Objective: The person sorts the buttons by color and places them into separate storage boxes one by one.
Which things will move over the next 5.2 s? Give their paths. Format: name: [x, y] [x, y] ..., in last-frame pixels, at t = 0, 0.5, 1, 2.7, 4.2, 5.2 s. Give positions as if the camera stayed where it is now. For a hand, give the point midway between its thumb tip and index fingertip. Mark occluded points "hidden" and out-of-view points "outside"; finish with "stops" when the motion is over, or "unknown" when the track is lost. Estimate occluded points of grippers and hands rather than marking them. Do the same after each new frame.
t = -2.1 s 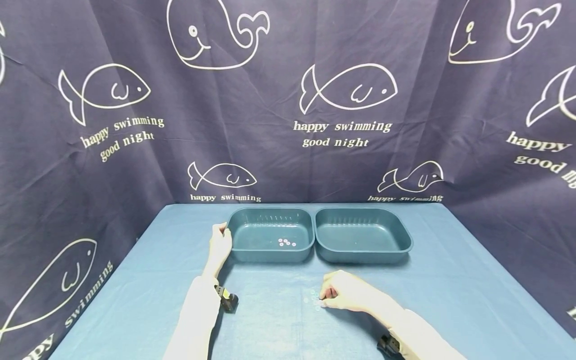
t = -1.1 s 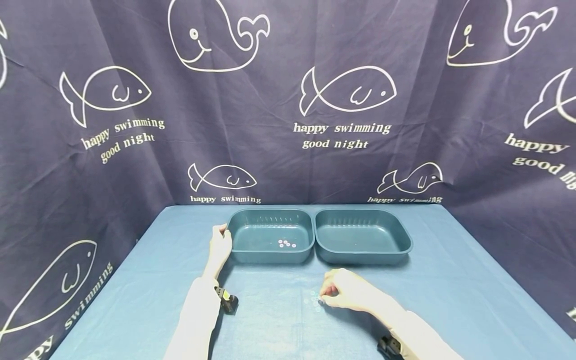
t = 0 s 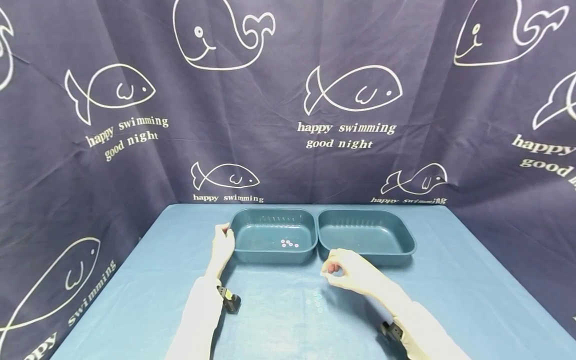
small pink button: [322, 274] [320, 267] [314, 285] [312, 285] [315, 274] [308, 251]
right hand: [330, 277] [327, 270] [323, 278] [320, 287] [324, 278] [314, 253]

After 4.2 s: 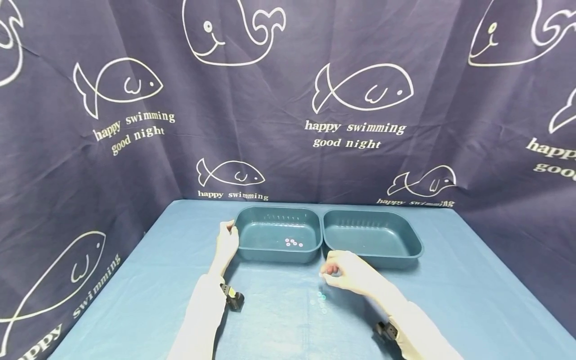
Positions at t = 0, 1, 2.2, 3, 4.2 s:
small pink button: [320, 275] [314, 251] [305, 237] [300, 231] [301, 237]
right hand: [329, 279] [320, 254] [310, 239] [306, 232] [307, 229]

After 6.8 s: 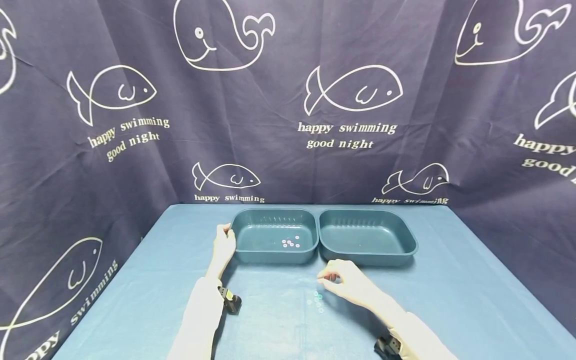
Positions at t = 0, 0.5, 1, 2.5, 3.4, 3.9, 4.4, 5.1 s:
small turquoise button: [320, 297] [320, 297] [321, 295] [320, 298] [322, 296] [326, 287] [332, 270] [342, 248]
right hand: [326, 283] [326, 287] [327, 295] [326, 300] [331, 294] [335, 286] [340, 272] [348, 249]

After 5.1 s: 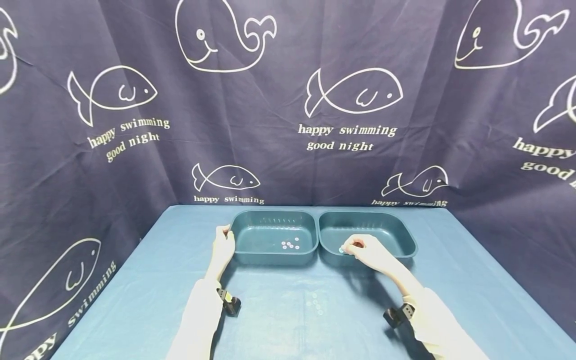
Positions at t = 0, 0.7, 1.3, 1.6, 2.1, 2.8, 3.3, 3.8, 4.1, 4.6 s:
small turquoise button: [342, 250] [346, 236] [348, 252] stops
right hand: [348, 251] [355, 237] [360, 235] [361, 235] [356, 240] [342, 253] [331, 269] [325, 281] [323, 283] [322, 285]

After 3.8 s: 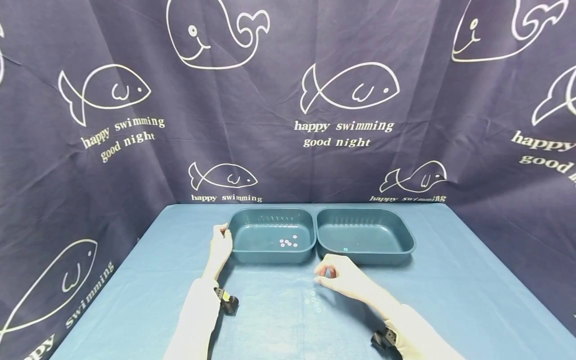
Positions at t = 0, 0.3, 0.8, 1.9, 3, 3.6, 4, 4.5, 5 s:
small turquoise button: [312, 293] [312, 293] [312, 293] [313, 293] [313, 293] [313, 284] [317, 278] [320, 267] [324, 263]
right hand: [322, 278] [320, 281] [320, 283] [320, 297] [319, 297] [320, 288] [324, 281] [327, 272] [332, 267]

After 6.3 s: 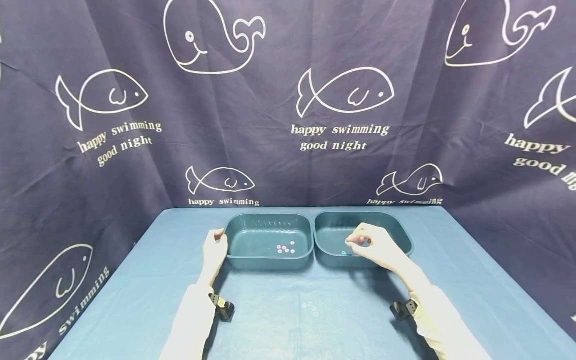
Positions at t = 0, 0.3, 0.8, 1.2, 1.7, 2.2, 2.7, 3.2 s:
small turquoise button: [347, 243] [352, 240] [355, 237] [359, 236] [360, 236] [362, 235] [362, 246] [362, 246]
right hand: [354, 246] [360, 243] [363, 240] [366, 238] [369, 238] [369, 236] [370, 236] [363, 237]

